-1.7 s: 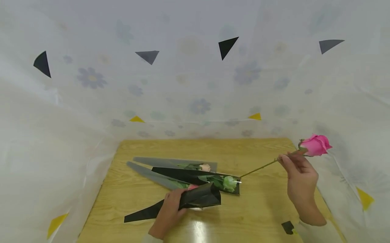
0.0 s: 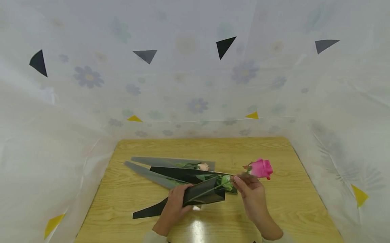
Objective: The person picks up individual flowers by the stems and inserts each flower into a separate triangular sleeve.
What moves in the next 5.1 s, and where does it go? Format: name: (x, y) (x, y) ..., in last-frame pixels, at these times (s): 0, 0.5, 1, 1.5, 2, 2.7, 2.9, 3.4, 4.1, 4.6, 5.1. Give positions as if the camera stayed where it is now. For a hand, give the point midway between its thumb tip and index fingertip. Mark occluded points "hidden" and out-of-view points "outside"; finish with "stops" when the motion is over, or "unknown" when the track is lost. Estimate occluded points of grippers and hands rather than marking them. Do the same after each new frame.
hot pink rose: (255, 170) (241, 177) (237, 180) (233, 182) (228, 186) (225, 184) (223, 186) (220, 189) (213, 193) (207, 198) (208, 199)
right hand: (239, 178) (229, 184) (226, 185) (224, 185) (223, 191) (233, 182) (234, 186) (234, 192) (226, 196) (223, 199) (227, 192)

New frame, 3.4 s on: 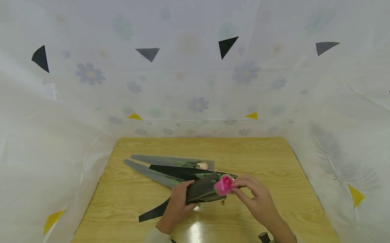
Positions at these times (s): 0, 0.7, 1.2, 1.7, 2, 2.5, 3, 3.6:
black triangular flower sleeve: (190, 194) (191, 196) (192, 197) (193, 197) (196, 201) (197, 202) (196, 202) hidden
hot pink rose: (221, 187) (213, 191) (207, 196) (208, 197) (212, 201) (213, 204) (218, 203) hidden
left hand: (198, 193) (199, 194) (200, 195) (201, 196) (203, 199) (202, 199) (194, 200) unknown
right hand: (234, 190) (226, 194) (223, 198) (227, 191) (224, 185) (224, 196) (232, 195) unknown

